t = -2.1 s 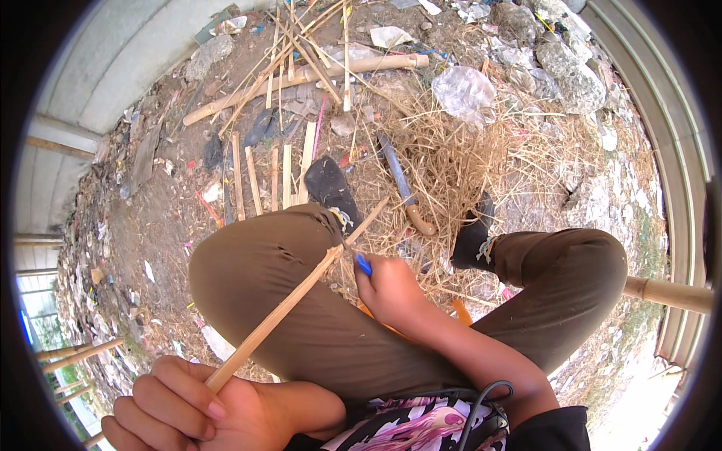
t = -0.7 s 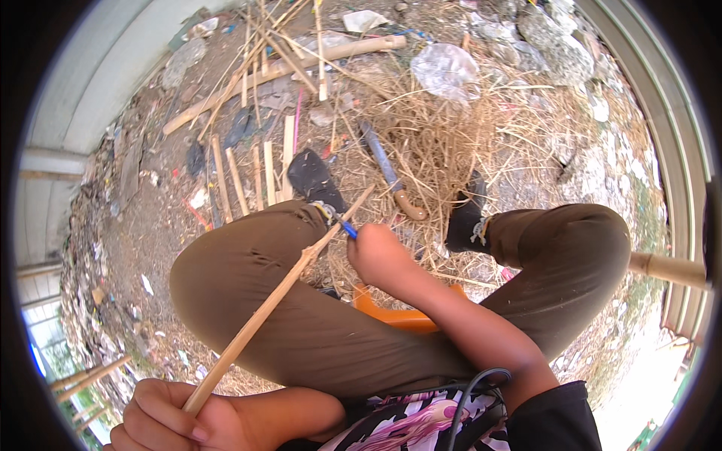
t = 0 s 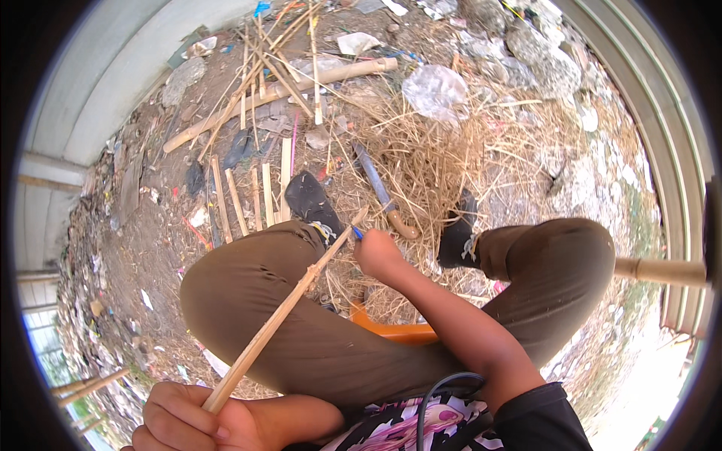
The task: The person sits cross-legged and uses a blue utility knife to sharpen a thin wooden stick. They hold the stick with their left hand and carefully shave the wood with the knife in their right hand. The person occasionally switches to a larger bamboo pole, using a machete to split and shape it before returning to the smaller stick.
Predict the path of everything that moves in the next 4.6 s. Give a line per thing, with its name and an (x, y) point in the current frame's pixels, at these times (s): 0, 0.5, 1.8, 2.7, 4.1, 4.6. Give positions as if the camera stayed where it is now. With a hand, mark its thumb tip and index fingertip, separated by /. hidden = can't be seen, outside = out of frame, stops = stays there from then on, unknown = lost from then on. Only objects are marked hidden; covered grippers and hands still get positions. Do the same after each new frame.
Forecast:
flat bamboo stick: (284, 309) (292, 311) (278, 335) (283, 336) (261, 328) (264, 317)
blue utility knife: (358, 233) (373, 221) (353, 284) (357, 252) (352, 245) (354, 236)
right hand: (361, 246)/(368, 251) (374, 236)/(379, 237) (355, 288)/(364, 294) (360, 262)/(371, 269) (347, 256)/(357, 265) (351, 250)/(361, 256)

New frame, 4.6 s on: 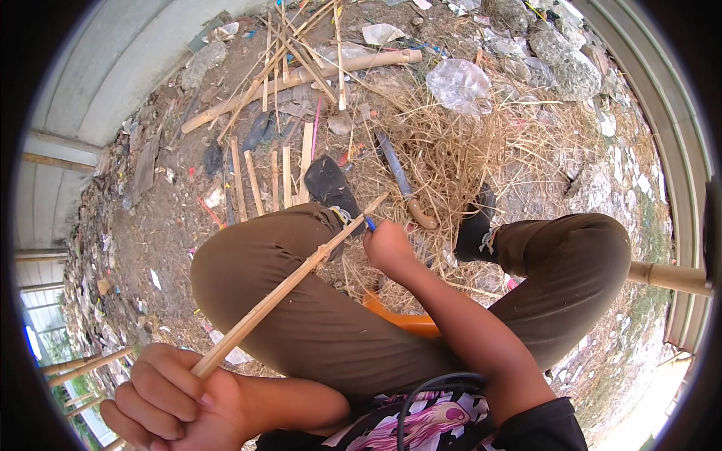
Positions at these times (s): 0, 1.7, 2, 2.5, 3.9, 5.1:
flat bamboo stick: (280, 292) (281, 295) (268, 300) (290, 303) (302, 318) (313, 304)
blue utility knife: (370, 223) (363, 243) (359, 240) (375, 219) (369, 242) (382, 223)
right hand: (366, 237)/(376, 244) (357, 249)/(367, 263) (358, 248)/(369, 262) (377, 231)/(383, 238) (369, 248)/(379, 262) (380, 232)/(389, 237)

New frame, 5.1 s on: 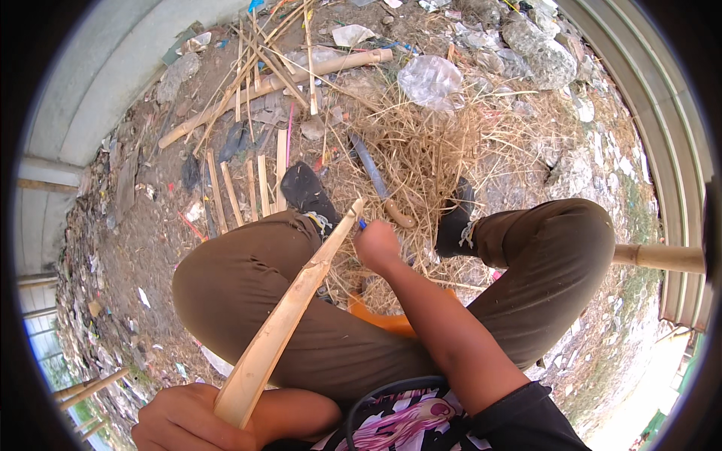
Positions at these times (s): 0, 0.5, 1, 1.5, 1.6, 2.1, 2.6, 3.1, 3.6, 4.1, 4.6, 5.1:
flat bamboo stick: (289, 313) (294, 303) (295, 285) (294, 288) (279, 296) (251, 356) (251, 373) (267, 380) (270, 298) (250, 312) (258, 309) (263, 305)
blue utility knife: (362, 224) (366, 216) (366, 212) (369, 215) (363, 224) (350, 260) (345, 250) (355, 232) (378, 247) (337, 241) (331, 254) (335, 243)
right hand: (361, 233)/(370, 238) (365, 229)/(372, 232) (368, 223)/(371, 228) (363, 222)/(371, 231) (359, 231)/(368, 239) (346, 263)/(360, 277) (346, 256)/(358, 265) (355, 244)/(365, 248) (369, 249)/(375, 259) (338, 246)/(346, 260) (328, 256)/(333, 262) (334, 250)/(338, 255)

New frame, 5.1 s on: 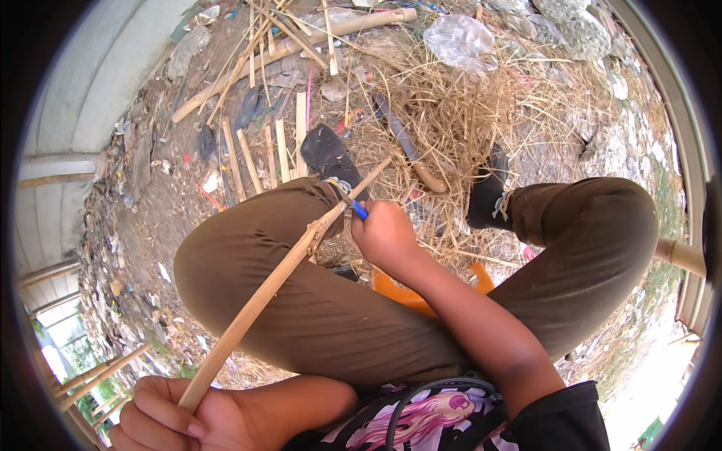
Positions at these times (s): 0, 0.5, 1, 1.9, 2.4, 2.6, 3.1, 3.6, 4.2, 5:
flat bamboo stick: (271, 286) (305, 280) (280, 281) (273, 278) (281, 282) (288, 275) (305, 275) (287, 279) (270, 333) (272, 289)
blue utility knife: (359, 210) (385, 194) (367, 205) (362, 206) (374, 190) (374, 184) (388, 175) (381, 189) (380, 204) (376, 189)
right hand: (358, 218)/(362, 223) (376, 203)/(382, 213) (366, 217)/(375, 225) (363, 217)/(371, 224) (375, 204)/(384, 210) (380, 199)/(387, 204) (390, 188)/(397, 192) (375, 198)/(384, 211) (377, 215)/(388, 229) (374, 200)/(386, 209)

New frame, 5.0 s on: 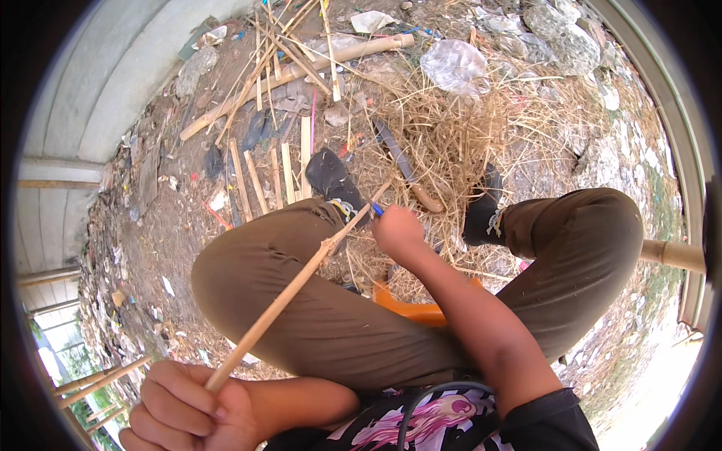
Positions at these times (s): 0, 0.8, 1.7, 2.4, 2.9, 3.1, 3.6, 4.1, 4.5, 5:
flat bamboo stick: (289, 292) (326, 287) (309, 316) (308, 302) (324, 282) (334, 274) (327, 275) (259, 344) (288, 373) (311, 339)
blue utility knife: (378, 210) (400, 197) (376, 236) (380, 217) (392, 207) (392, 205) (394, 201) (364, 234) (374, 222) (382, 205)
right hand: (376, 220)/(388, 228) (396, 210)/(404, 214) (374, 247)/(385, 257) (381, 226)/(392, 234) (390, 214)/(398, 222) (392, 212)/(398, 219) (387, 209)/(393, 216) (361, 242)/(374, 257) (368, 230)/(381, 242) (378, 218)/(388, 224)

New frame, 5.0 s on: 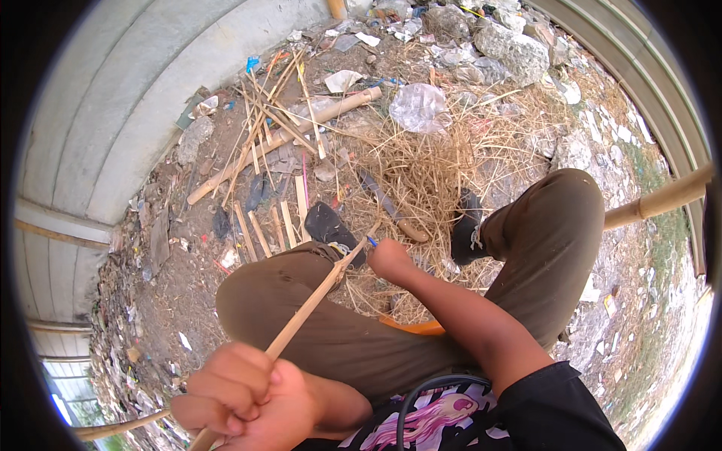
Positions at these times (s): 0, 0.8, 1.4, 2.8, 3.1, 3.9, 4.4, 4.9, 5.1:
flat bamboo stick: (305, 310) (317, 279) (298, 324) (267, 322) (265, 317) (314, 299) (317, 298) (275, 336) (283, 346)
blue utility knife: (372, 242) (382, 237) (366, 272) (352, 250) (357, 248) (384, 237) (392, 231) (378, 273) (379, 276)
left hand: outside/(201, 419) outside/(200, 413) outside/(239, 425) (151, 446)/(182, 394) outside/(184, 399) outside/(215, 432) outside/(219, 445) outside/(244, 430) outside/(253, 434)
right hand: (371, 255)/(381, 259) (382, 246)/(391, 250) (361, 281)/(378, 294) (367, 267)/(368, 264) (369, 263)/(372, 261) (388, 247)/(394, 249) (390, 245)/(396, 247) (373, 285)/(389, 292) (375, 288)/(391, 294)

